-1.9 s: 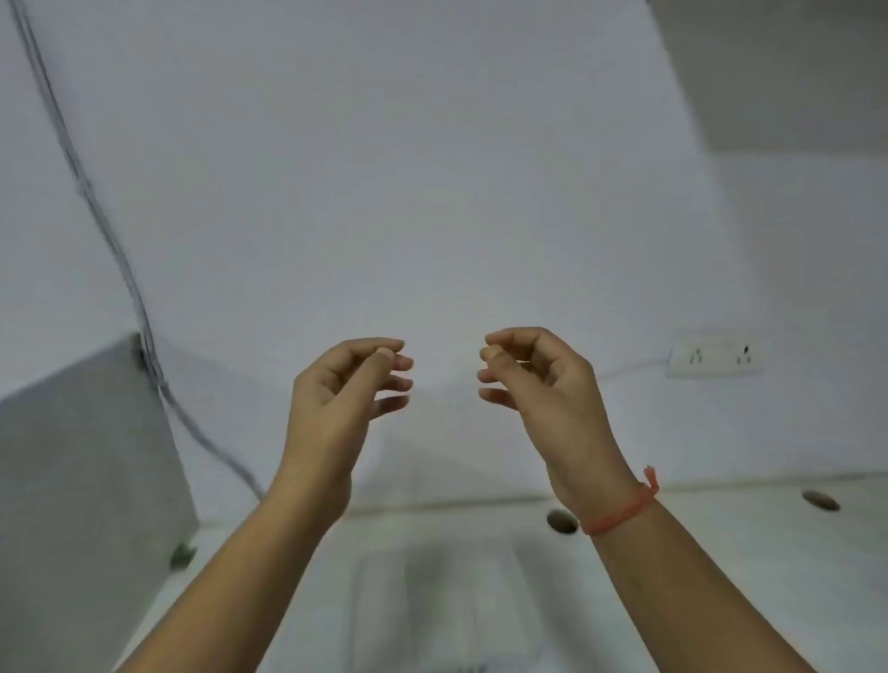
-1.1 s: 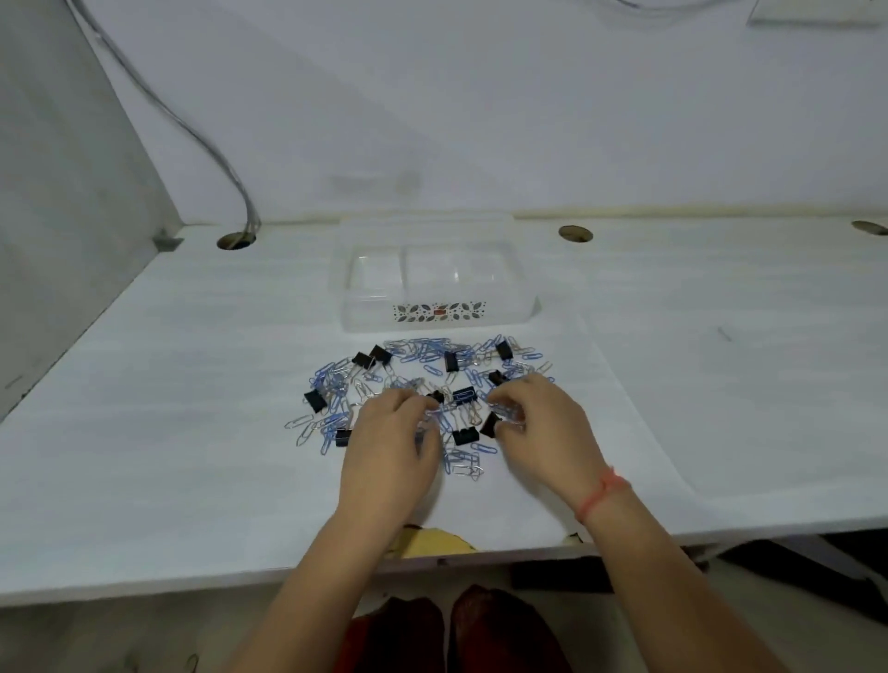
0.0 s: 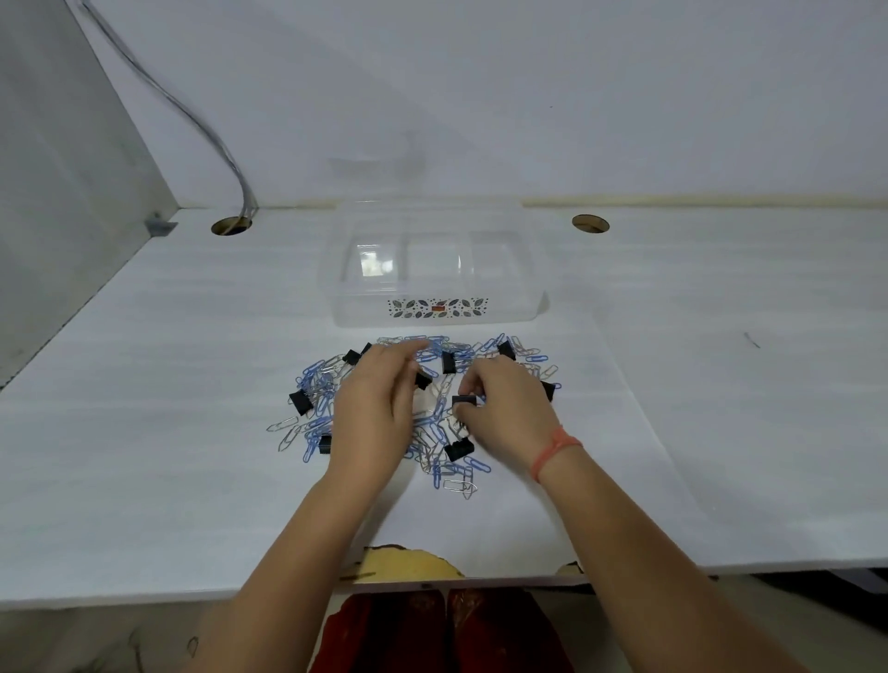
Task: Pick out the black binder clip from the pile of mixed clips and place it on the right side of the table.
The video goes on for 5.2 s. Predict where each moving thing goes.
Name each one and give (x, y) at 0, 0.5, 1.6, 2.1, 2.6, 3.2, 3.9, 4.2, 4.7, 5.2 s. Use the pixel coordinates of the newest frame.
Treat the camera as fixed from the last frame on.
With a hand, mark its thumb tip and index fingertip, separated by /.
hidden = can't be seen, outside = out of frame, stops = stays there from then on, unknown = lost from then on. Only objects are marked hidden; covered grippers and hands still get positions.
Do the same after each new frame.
black binder clip: (465, 401) (512, 375) (499, 378) (496, 375) (481, 365) (546, 429) hidden hidden hidden hidden
black binder clip: (422, 379) hidden (444, 396) hidden hidden (547, 437) hidden hidden hidden hidden
black binder clip: (459, 450) (460, 448) (447, 368) hidden hidden (542, 424) hidden hidden hidden hidden
black binder clip: hidden hidden hidden (589, 402) (581, 408) (631, 445) hidden hidden hidden hidden
black binder clip: (548, 391) hidden (527, 387) (572, 369) (574, 386) (635, 433) (594, 429) hidden hidden hidden
left hand: (405, 359)/(425, 338) (445, 430)/(457, 410) (445, 365)/(464, 368) (512, 380)/(493, 367) (473, 347)/(474, 365) (548, 409)/(565, 409) (563, 388)/(583, 387) (514, 394)/(535, 387) (457, 365)/(467, 359) (435, 349)/(454, 331)
right hand: (457, 397)/(462, 390) (484, 375)/(479, 383) (530, 394)/(518, 373) (561, 376)/(558, 352) (561, 389)/(548, 360) (630, 397)/(629, 400) (598, 432)/(586, 412) (591, 408)/(570, 387) (517, 357)/(492, 342) (529, 349)/(510, 335)

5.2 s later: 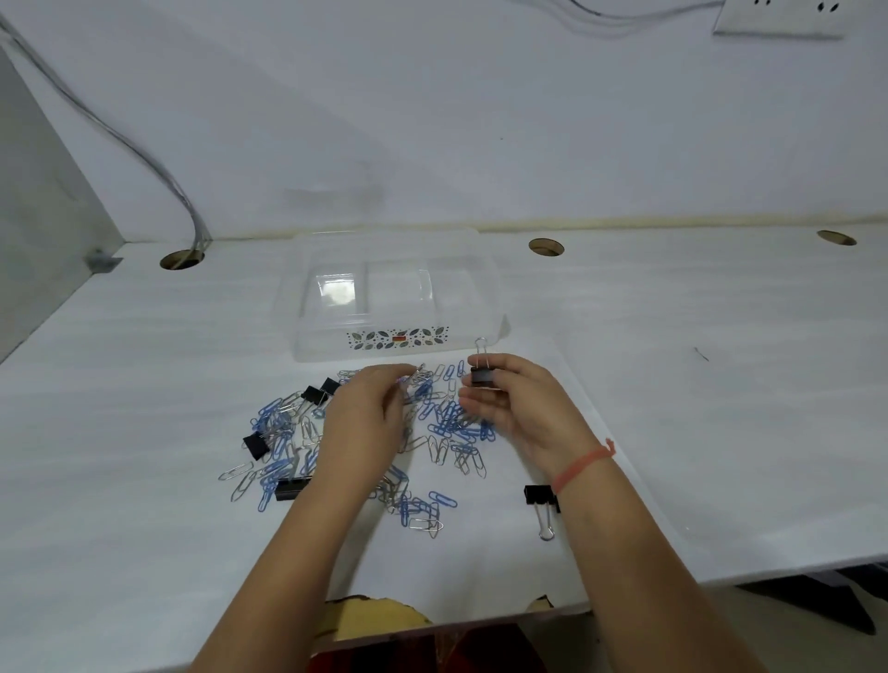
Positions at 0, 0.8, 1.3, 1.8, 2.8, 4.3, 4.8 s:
black binder clip: (255, 445) (255, 445) (255, 447) (255, 448) (135, 509) hidden hidden
black binder clip: (314, 395) (314, 395) (314, 395) (312, 402) (217, 456) hidden hidden
black binder clip: (332, 387) (335, 399) (364, 424) (327, 436) (240, 463) hidden hidden
black binder clip: (291, 488) (282, 479) (246, 470) (188, 442) (107, 507) hidden hidden
pile of blue and silver paper clips: (409, 433) (409, 433) (409, 433) (409, 433) (409, 433) (350, 449) (366, 459)
left hand: (394, 383)/(413, 363) (313, 472)/(278, 476) (250, 448)/(255, 453) (236, 432)/(222, 428) (98, 470)/(120, 465) (208, 495)/(219, 479) (261, 492)/(280, 455)
right hand: (489, 377)/(469, 364) (354, 408)/(323, 384) (329, 400)/(334, 398) (326, 406)/(301, 375) (195, 428)/(186, 435) (272, 492)/(261, 466) (402, 541)/(414, 464)

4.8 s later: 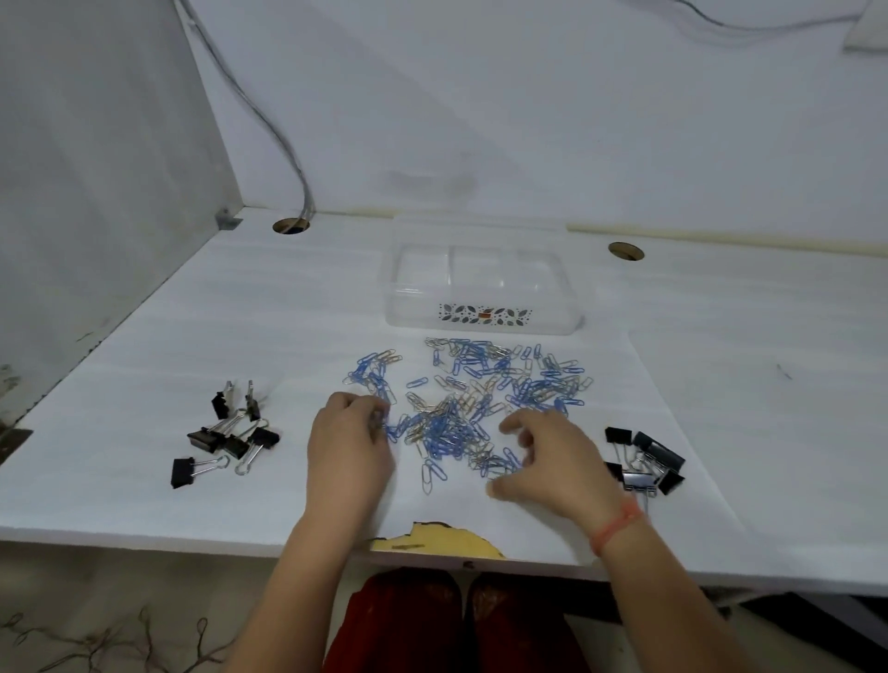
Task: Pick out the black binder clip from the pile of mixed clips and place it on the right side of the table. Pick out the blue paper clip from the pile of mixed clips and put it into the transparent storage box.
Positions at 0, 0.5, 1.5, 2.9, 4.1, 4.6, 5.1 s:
pile of blue and silver paper clips: (469, 405) (488, 407) (489, 397) (481, 413) (481, 423) (481, 416) (488, 390)
left hand: (367, 425)/(382, 397) (392, 405)/(401, 385) (435, 352)/(440, 340) (454, 340)/(467, 329) (440, 420)/(423, 368) (468, 416)/(476, 387) (472, 395)/(485, 376)
right hand: (485, 486)/(497, 425) (570, 406)/(569, 394) (558, 351)/(563, 346) (505, 352)/(486, 334) (530, 427)/(515, 366) (493, 420)/(477, 381) (494, 394)/(477, 364)

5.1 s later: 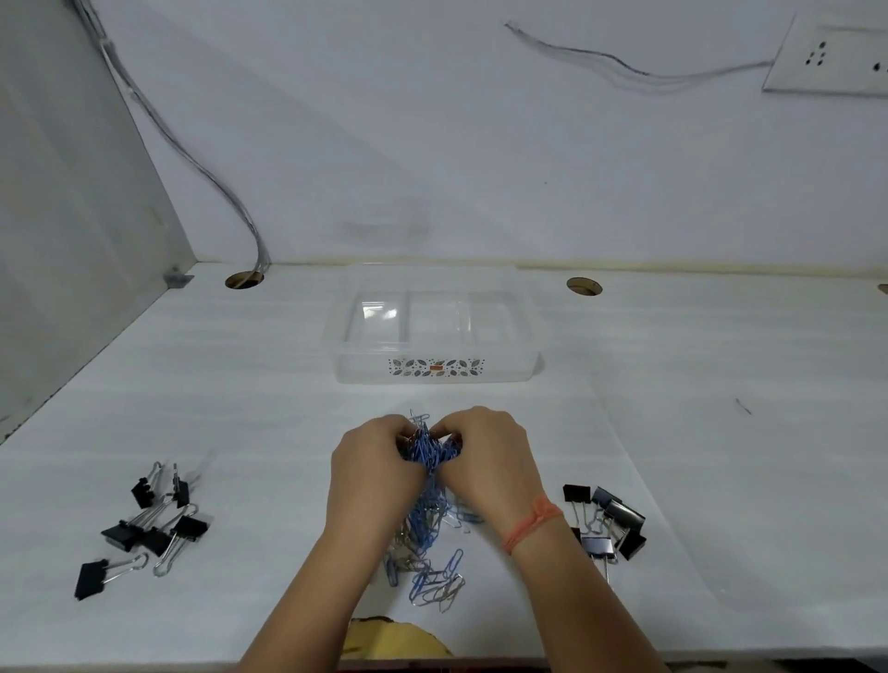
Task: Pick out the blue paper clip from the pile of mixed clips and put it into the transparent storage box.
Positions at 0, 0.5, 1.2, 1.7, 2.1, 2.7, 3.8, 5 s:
pile of blue and silver paper clips: (429, 455) (426, 271) (432, 330) stops
bunch of blue and silver paper clips: hidden (417, 470) (417, 470) (416, 493) (427, 513) (423, 441) (432, 323) hidden
left hand: (413, 462)/(427, 438) (425, 283)/(421, 273) (414, 298)/(427, 298) (379, 444)/(404, 437) (406, 595)/(393, 464) (404, 447)/(417, 431) (426, 317)/(434, 309) (380, 564)/(370, 504)
right hand: (437, 458)/(419, 425) (436, 282)/(424, 254) (468, 296)/(447, 299) (437, 446)/(408, 439) (441, 596)/(445, 473) (427, 447)/(425, 450) (438, 321)/(440, 316) (456, 544)/(461, 468)

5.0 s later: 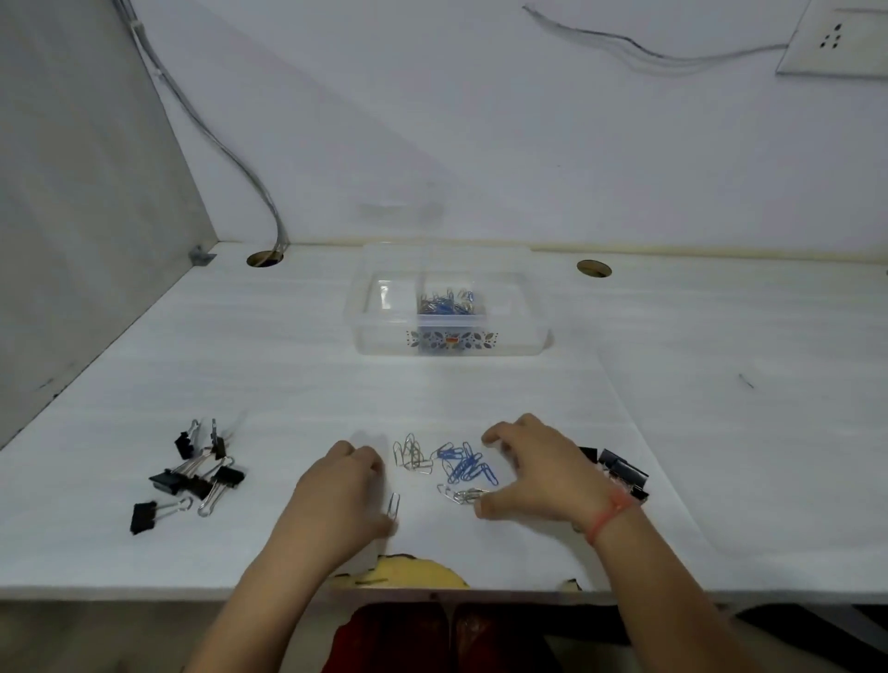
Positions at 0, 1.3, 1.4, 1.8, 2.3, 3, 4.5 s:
small bunch of blue paper clips: (466, 465) (454, 455) (458, 450) (486, 436) (508, 446) (463, 446) (488, 451)
small bunch of silver paper clips: (411, 452) (426, 460) (428, 464) (427, 463) (421, 438) hidden hidden
left hand: (402, 516)/(391, 463) (421, 480)/(418, 449) (420, 476)/(421, 455) (413, 463)/(426, 456) (413, 440)/(417, 442) (382, 428)/(401, 443) (436, 469)/(425, 471)
right hand: (472, 499)/(476, 433) (474, 449)/(461, 443) (467, 441)/(464, 440) (482, 437)/(470, 428) (480, 405)/(494, 436) (447, 454)/(454, 454) (457, 472)/(465, 465)

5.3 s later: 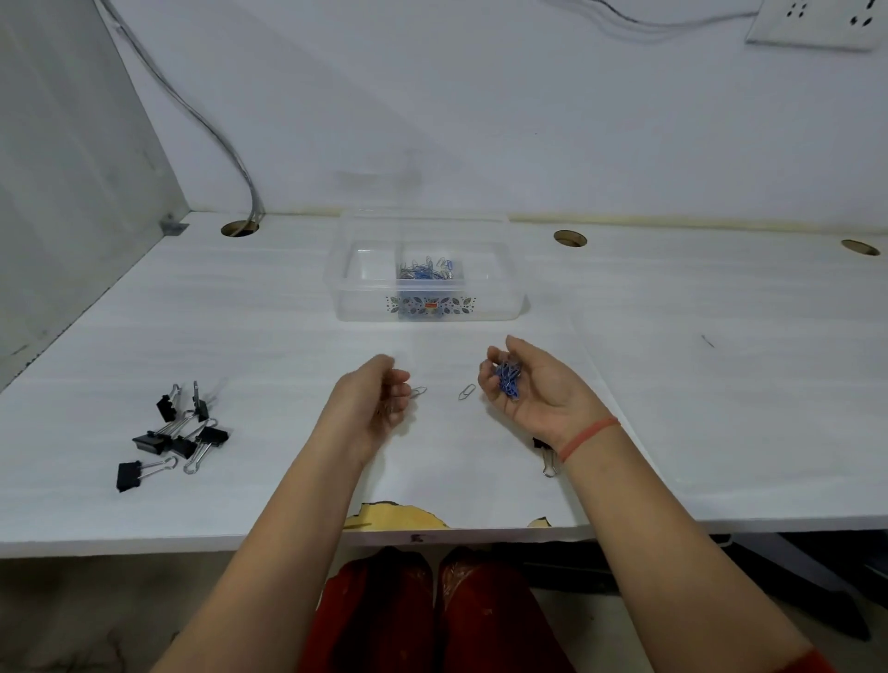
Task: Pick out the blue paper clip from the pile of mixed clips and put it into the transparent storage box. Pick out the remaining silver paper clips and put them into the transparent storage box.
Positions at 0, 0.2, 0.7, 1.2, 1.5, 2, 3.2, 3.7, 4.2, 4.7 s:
small bunch of blue paper clips: (508, 379) (504, 369) (486, 343) (468, 317) (453, 236) hidden hidden hidden hidden hidden
small bunch of silver paper clips: (394, 402) (395, 389) (397, 357) (399, 327) (408, 253) hidden hidden hidden hidden hidden
left hand: (394, 369)/(406, 381) (424, 388)/(404, 376) (416, 369)/(406, 384) (401, 320)/(409, 308) (391, 227)/(414, 226) (420, 221)/(426, 224) (407, 395)/(427, 388) (435, 412)/(429, 402) (463, 359)/(447, 373) (471, 397)/(456, 380)
right hand: (497, 342)/(487, 355) (461, 381)/(467, 381) (455, 374)/(464, 389) (457, 296)/(456, 288) (455, 205)/(442, 209) (451, 207)/(436, 221) (515, 362)/(517, 354) (468, 397)/(472, 386) (528, 346)/(518, 368) (504, 371)/(508, 376)

